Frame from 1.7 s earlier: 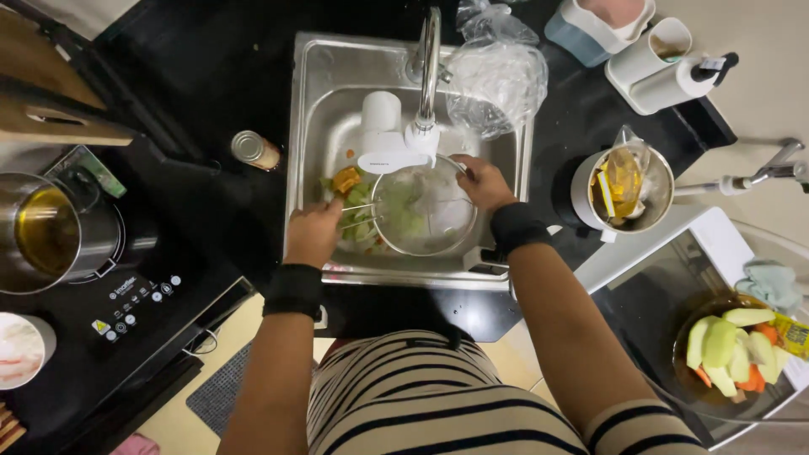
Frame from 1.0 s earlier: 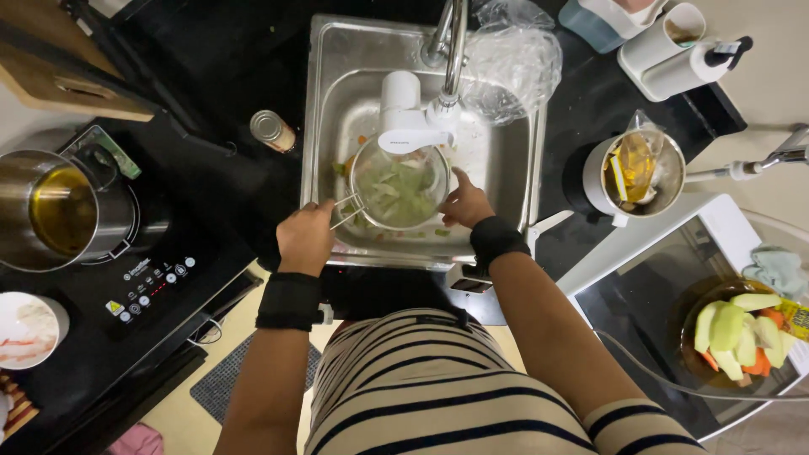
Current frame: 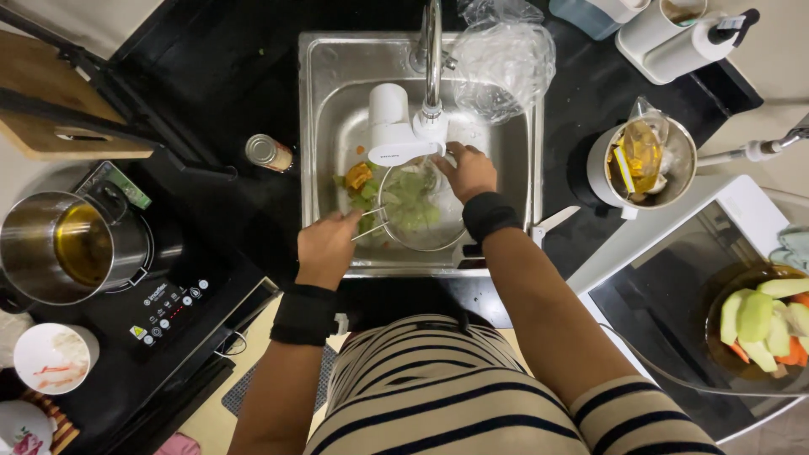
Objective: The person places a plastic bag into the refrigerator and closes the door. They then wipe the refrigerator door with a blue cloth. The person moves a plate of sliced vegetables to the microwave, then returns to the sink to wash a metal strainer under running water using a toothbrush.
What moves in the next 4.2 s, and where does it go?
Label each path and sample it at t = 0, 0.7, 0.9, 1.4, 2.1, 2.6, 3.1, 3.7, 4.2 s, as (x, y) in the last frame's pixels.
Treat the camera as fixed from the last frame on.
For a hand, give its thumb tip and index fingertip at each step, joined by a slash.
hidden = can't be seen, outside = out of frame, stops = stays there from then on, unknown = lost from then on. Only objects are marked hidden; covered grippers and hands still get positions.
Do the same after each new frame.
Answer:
metal mesh strainer: (426, 203) (415, 205) (418, 208) (423, 209) (420, 208) (419, 208) (417, 206) (402, 206) (402, 200)
left hand: (348, 233)/(359, 210) (338, 242)/(350, 210) (342, 240)/(352, 212) (347, 240)/(359, 212) (342, 241)/(355, 214) (342, 240)/(354, 212) (342, 242)/(353, 212) (318, 240)/(332, 212) (321, 236)/(331, 209)

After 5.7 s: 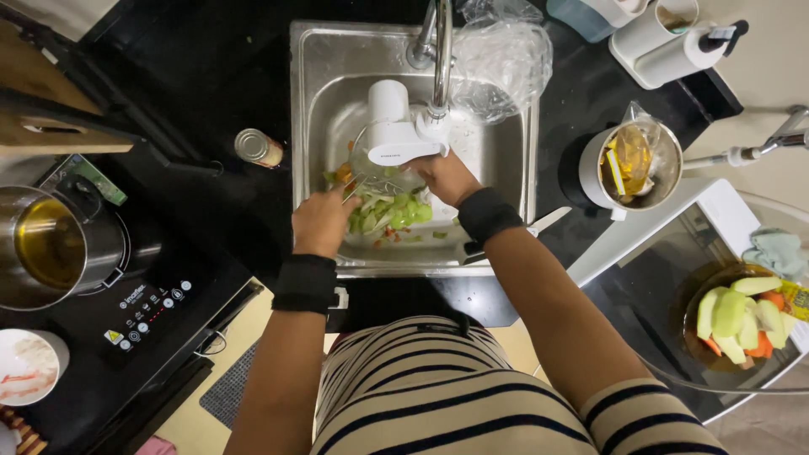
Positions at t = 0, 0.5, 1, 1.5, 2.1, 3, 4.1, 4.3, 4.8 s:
metal mesh strainer: (393, 161) (389, 156) (442, 194) (435, 188) (435, 182) (458, 167) (573, 99) (587, 95) (538, 76)
left hand: (359, 201)/(341, 199) (338, 211)/(330, 184) (358, 182)/(347, 147) (389, 201)/(400, 176) (394, 210)/(426, 167) (420, 170)/(426, 156) (556, 36)/(553, 24) (634, 3)/outside (677, 7)/(664, 3)
right hand: (415, 175)/(406, 168) (422, 195)/(425, 183) (450, 195)/(456, 197) (461, 177)/(461, 180) (448, 162)/(448, 171) (489, 169)/(483, 179) (597, 124)/(578, 118) (598, 122)/(583, 108) (555, 137)/(575, 114)

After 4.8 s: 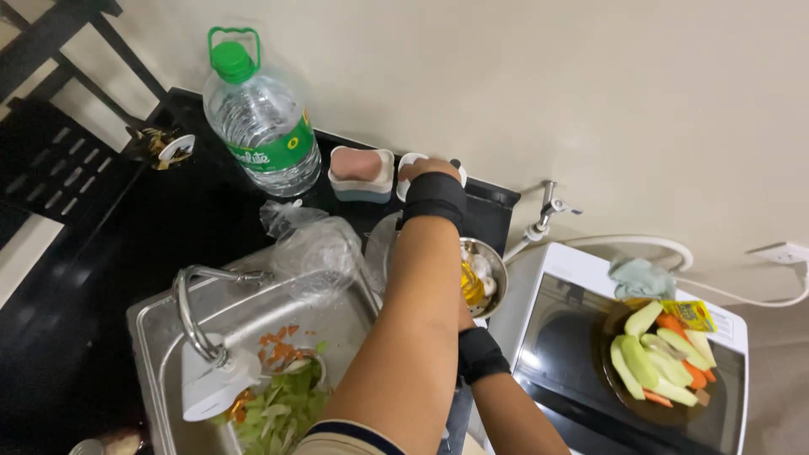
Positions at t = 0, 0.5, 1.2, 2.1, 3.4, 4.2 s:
metal mesh strainer: (386, 253) (382, 255) (447, 254) (343, 344) (305, 367) (303, 369)
left hand: (441, 177)/(435, 177) (442, 189)/(447, 171) (447, 160)/(447, 159) (327, 392)/(339, 365) (264, 388)/(262, 383) (262, 397)/(268, 383)
right hand: (425, 289)/(431, 263) (432, 293)/(442, 262) (446, 276)/(437, 265) (371, 328)/(371, 336) (308, 357)/(304, 344) (307, 360)/(305, 354)

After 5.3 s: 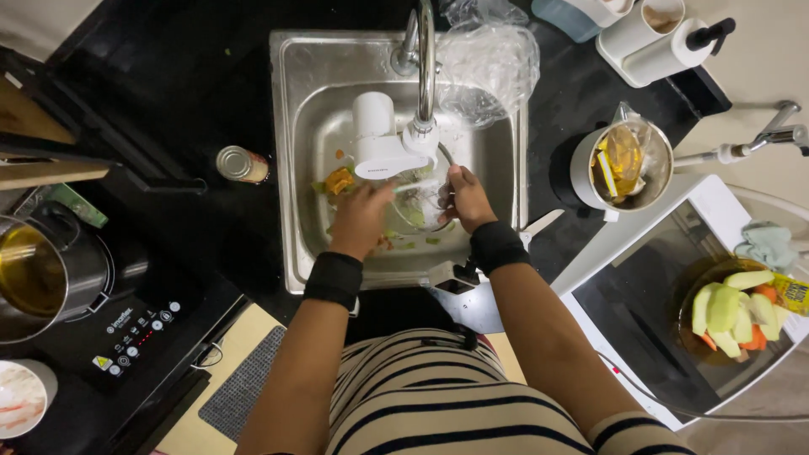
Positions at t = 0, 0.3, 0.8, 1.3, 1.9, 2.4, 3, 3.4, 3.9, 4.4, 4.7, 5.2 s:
metal mesh strainer: (417, 192) (420, 199) (423, 203) (423, 201) (420, 203) (427, 206) (426, 197) (425, 184) (430, 180) (422, 187) (415, 189) (425, 190)
white and green toothbrush: (411, 186) (411, 194) (401, 184) (398, 181) (349, 161) (367, 169) (389, 179) (403, 186) (404, 180) (409, 185) (402, 176) (383, 182)
left hand: (385, 199)/(394, 186) (378, 211)/(399, 196) (371, 204)/(385, 183) (375, 196)/(390, 176) (339, 207)/(347, 163) (382, 189)/(392, 169) (394, 180)/(396, 171) (385, 213)/(395, 186) (393, 208)/(391, 187) (402, 213)/(398, 199) (392, 197)/(386, 179) (378, 199)/(375, 175)
right hand: (453, 166)/(443, 179) (458, 174)/(452, 186) (439, 176)/(437, 189) (455, 162)/(437, 194) (440, 186)/(438, 191) (450, 206)/(445, 215) (439, 198)/(442, 196) (432, 172)/(435, 156) (428, 183)/(426, 167) (427, 184)/(423, 172) (422, 181)/(416, 170) (439, 175)/(435, 175)

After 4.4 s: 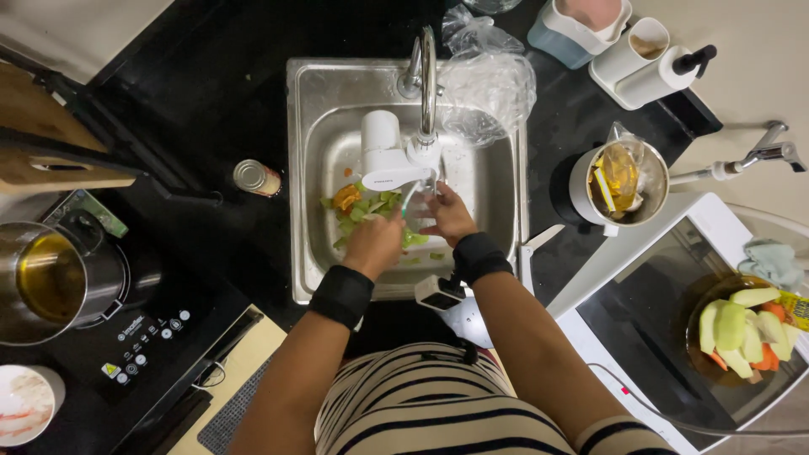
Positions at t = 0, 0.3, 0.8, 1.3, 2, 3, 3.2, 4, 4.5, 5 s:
metal mesh strainer: (421, 200) (414, 202) (424, 203) (423, 209) (426, 211) (433, 216) (442, 233) (447, 229) (443, 223) (430, 213)
white and green toothbrush: (408, 197) (401, 189) (383, 195) (391, 196) (392, 197) (395, 198) (394, 201) (398, 198) (404, 199) (423, 214)
left hand: (402, 225)/(398, 211) (391, 209)/(386, 192) (378, 210)/(375, 188) (370, 224)/(386, 194) (378, 218)/(380, 208) (378, 222)/(381, 206) (376, 226)/(379, 211) (385, 217)/(383, 211) (388, 217)/(389, 205) (392, 228)/(402, 216)
right hand: (426, 197)/(422, 186) (421, 194)/(416, 183) (437, 188)/(434, 188) (446, 193)/(447, 188) (448, 193)/(444, 199) (442, 204)/(443, 215) (447, 216)/(451, 212) (460, 222)/(458, 220) (460, 227)/(453, 225) (448, 211)/(445, 210)

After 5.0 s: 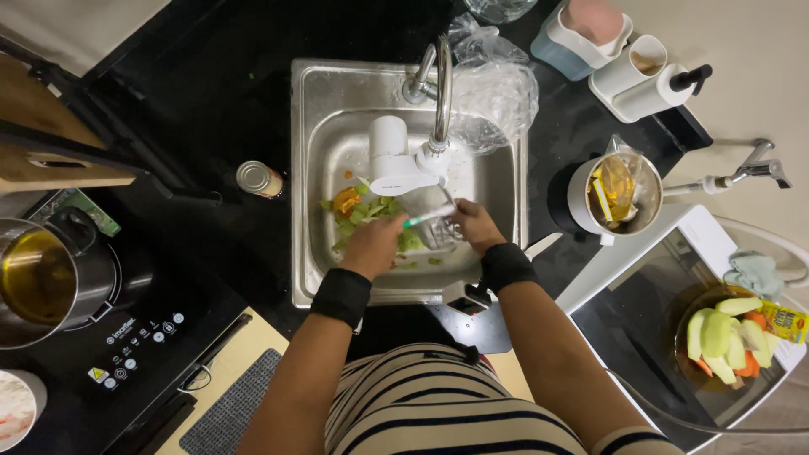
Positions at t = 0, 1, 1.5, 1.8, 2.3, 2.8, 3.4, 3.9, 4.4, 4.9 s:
metal mesh strainer: (431, 215) (432, 203) (442, 206) (445, 202) (439, 200) (433, 207) (431, 206) (435, 199) (432, 200) (439, 191)
white and green toothbrush: (426, 216) (419, 201) (424, 202) (399, 195) (397, 194) (389, 194) (386, 195) (386, 195) (388, 198) (406, 201)
left hand: (395, 230)/(405, 218) (386, 223)/(403, 201) (390, 222)/(404, 205) (376, 219)/(388, 195) (379, 221)/(388, 187) (373, 211)/(385, 188) (370, 216)/(381, 185) (374, 209)/(381, 200) (379, 208)/(387, 191) (386, 221)/(393, 201)
right hand: (449, 213)/(446, 212) (454, 191)/(449, 188) (470, 185)/(463, 186) (464, 182)/(467, 193) (459, 200)/(454, 193) (449, 200)/(447, 211) (453, 209)/(450, 207) (467, 184)/(459, 190) (469, 182)/(457, 193) (481, 172)/(463, 183)

